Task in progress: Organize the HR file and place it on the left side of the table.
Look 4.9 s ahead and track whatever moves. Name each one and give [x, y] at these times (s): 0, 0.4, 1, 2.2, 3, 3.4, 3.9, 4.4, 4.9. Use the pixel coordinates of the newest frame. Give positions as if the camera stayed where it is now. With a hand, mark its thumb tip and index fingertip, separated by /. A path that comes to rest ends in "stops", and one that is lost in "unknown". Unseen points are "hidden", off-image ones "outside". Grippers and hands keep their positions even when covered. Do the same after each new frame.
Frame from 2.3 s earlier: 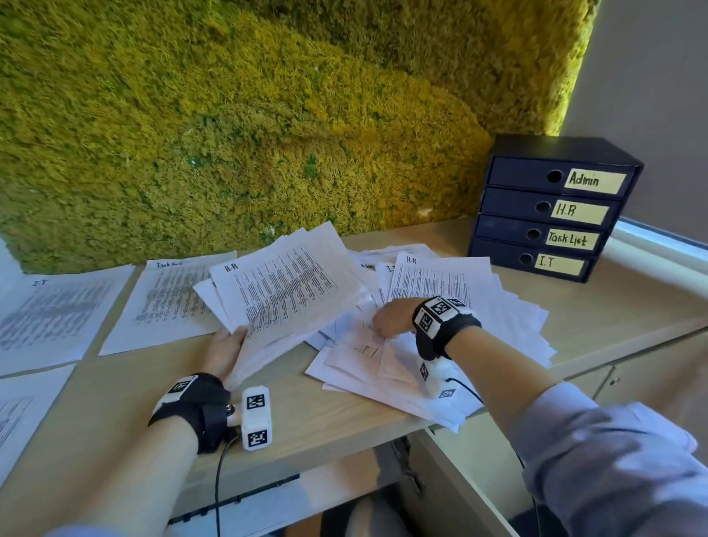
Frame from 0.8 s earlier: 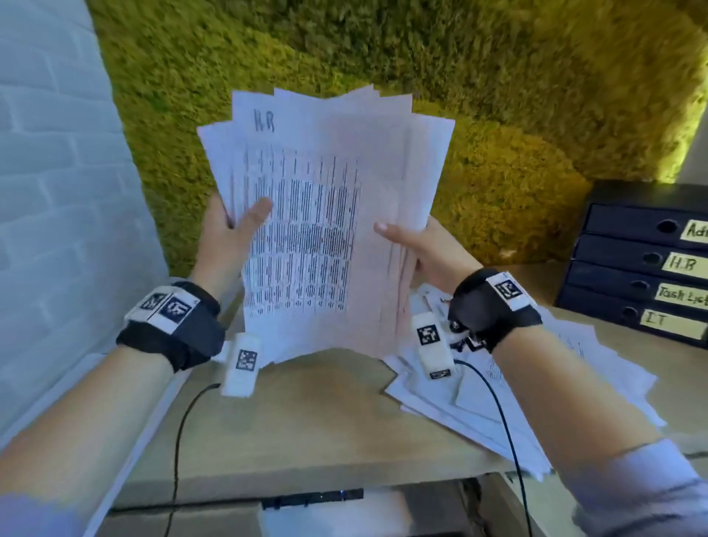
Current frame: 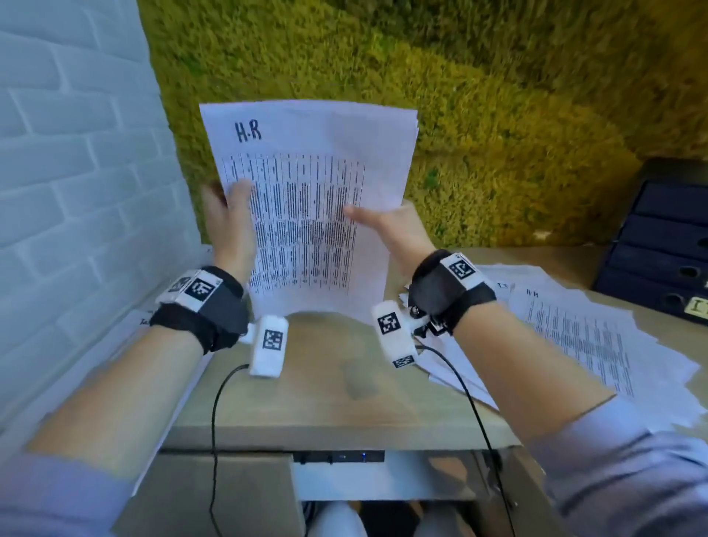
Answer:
stack of H.R papers: [313, 210] [295, 235] [265, 393] [268, 359] stops
few loose H.R sheets: [581, 343] [581, 343] [581, 343] [564, 313] [479, 293] [471, 305] [462, 296] [404, 257] [347, 229]
stack of I.T papers: hidden hidden hidden hidden [547, 330] [547, 330] [545, 328] [540, 305] [550, 320]
left hand: [241, 184]/[229, 181] [240, 243]/[230, 238] [251, 361]/[263, 337] [484, 293]/[482, 303] [400, 308]/[392, 302] [400, 312]/[383, 308] [388, 307]/[385, 308] [376, 295]/[384, 318] [342, 246]/[325, 248]
right hand: [344, 211]/[354, 202] [328, 242]/[337, 236] [318, 364]/[318, 360] [542, 316]/[555, 318] [539, 336]/[583, 337] [541, 336]/[609, 330] [549, 345]/[612, 318] [563, 282]/[605, 265] [389, 244]/[393, 234]

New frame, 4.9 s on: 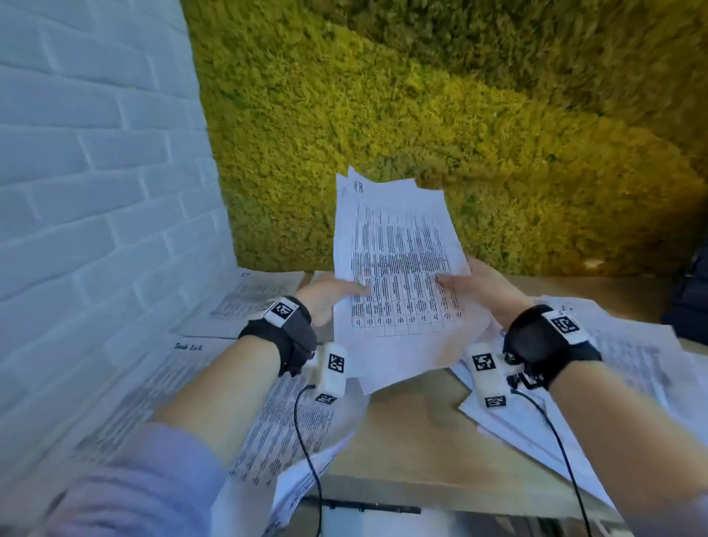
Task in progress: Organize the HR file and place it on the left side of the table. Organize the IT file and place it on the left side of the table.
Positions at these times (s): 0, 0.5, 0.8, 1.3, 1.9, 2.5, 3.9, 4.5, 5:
stack of H.R papers: [285, 426] [298, 424] [321, 439] [315, 525] [315, 525] [351, 443] [398, 314] [359, 389] [343, 411]
few loose H.R sheets: [398, 277] [306, 284] [355, 276] [342, 367] [333, 402] [350, 390] hidden hidden hidden
stack of Task List papers: [138, 401] [138, 401] [138, 401] [138, 401] [138, 401] [138, 401] [138, 401] [206, 431] [192, 438]
left hand: [380, 279]/[360, 279] [329, 388]/[308, 372] [353, 406]/[335, 357] [266, 409]/[251, 412] [304, 390]/[272, 382] [323, 385]/[292, 368] [322, 250]/[318, 263] [185, 392]/[174, 390] [186, 409]/[162, 359]
right hand: [430, 279]/[433, 267] [395, 287]/[383, 287] [419, 301]/[409, 302] [380, 395]/[368, 388] [382, 396]/[406, 407] [384, 419]/[402, 406] [408, 271]/[416, 257] [385, 376]/[400, 371] [249, 400]/[278, 391]

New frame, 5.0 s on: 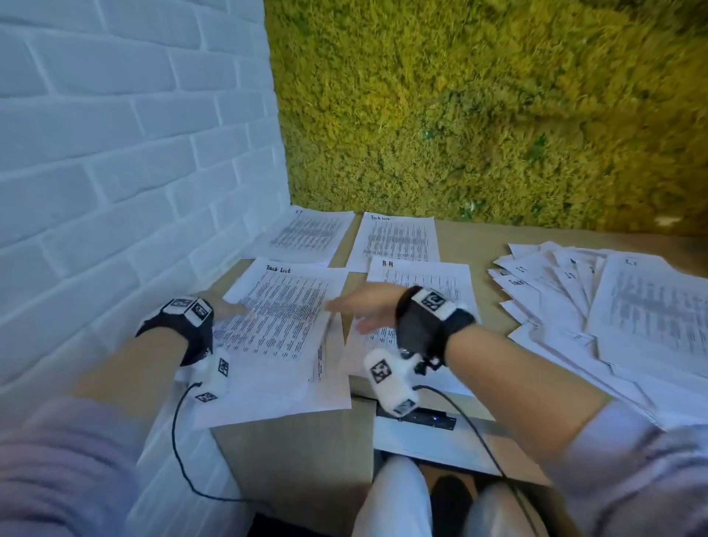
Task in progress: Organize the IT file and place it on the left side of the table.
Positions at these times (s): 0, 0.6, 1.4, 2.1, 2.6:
stack of Task List papers: [274, 330] [272, 276] [260, 229] [229, 317] [229, 317]
left hand: [262, 312]/[240, 271] [237, 269]/[227, 244] [202, 232]/[196, 231] [336, 301]/[325, 300] [383, 296]/[382, 296]
right hand: [322, 305]/[341, 305] [307, 276]/[354, 264] [279, 267]/[299, 256] [429, 309]/[452, 302] [430, 323]/[466, 287]

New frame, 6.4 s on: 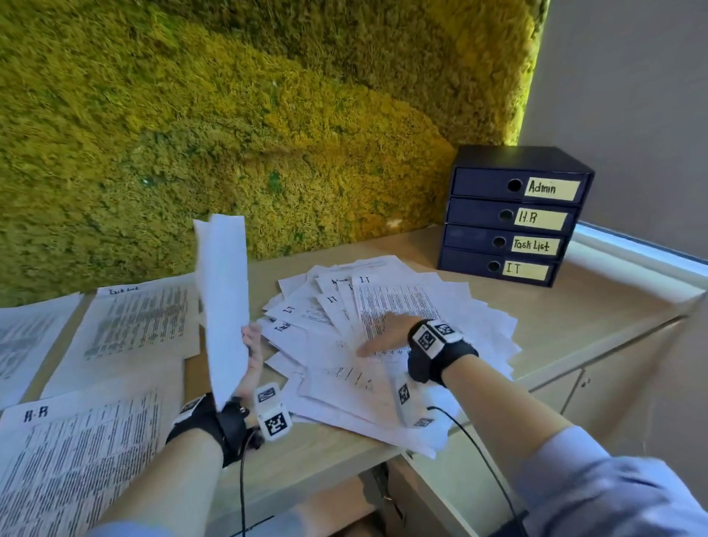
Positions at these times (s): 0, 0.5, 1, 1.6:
right hand: [356, 342]/[392, 317] [384, 328]/[401, 315] [399, 340]/[451, 327] [452, 309]/[456, 294]

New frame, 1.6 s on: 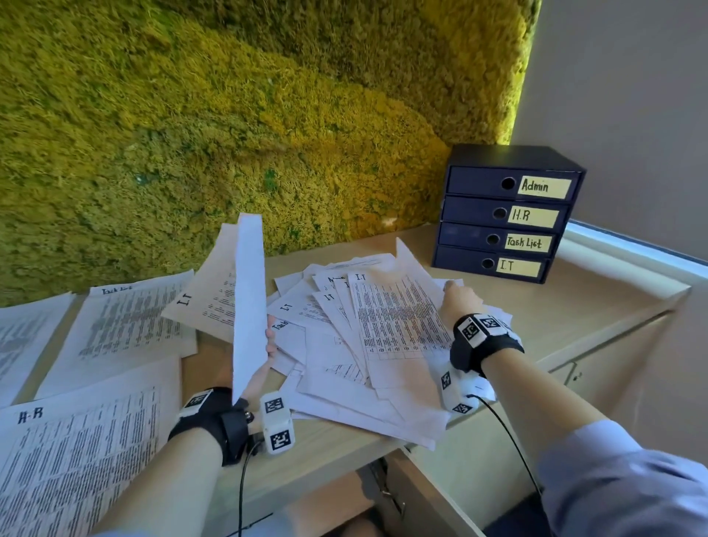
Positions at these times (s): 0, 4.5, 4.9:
stack of I.T papers: [232, 297] [236, 287] [289, 309]
left hand: [235, 334]/[256, 324] [238, 339]/[247, 339] [259, 325]/[261, 336]

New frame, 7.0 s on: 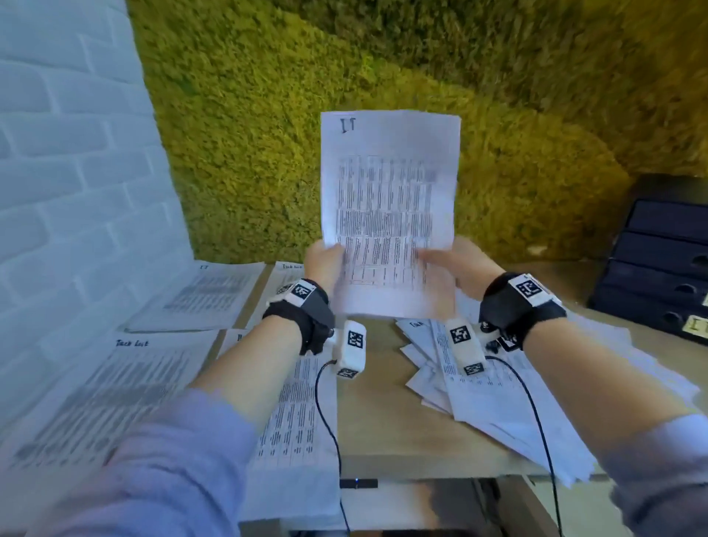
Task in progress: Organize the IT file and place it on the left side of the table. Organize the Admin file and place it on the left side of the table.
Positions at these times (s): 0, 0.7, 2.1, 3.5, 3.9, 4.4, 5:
stack of H.R papers: [285, 421] [207, 455] [239, 469] [327, 391] stops
stack of I.T papers: [389, 216] [137, 359] [131, 379] stops
Admin sheet: [503, 376] [503, 376] [503, 376] [493, 311] [404, 221] [372, 282] [365, 287]
left hand: [341, 251]/[345, 249] [28, 379]/[33, 401] [235, 451]/[226, 391] [461, 330]/[439, 329] [369, 253]/[362, 245] [353, 320]/[360, 317] [377, 341]/[382, 332]
right hand: [418, 251]/[416, 244] [221, 435]/[231, 386] [289, 414]/[264, 384] [517, 316]/[509, 311] [458, 267]/[460, 268] [485, 367]/[506, 368] [477, 350]/[513, 352]

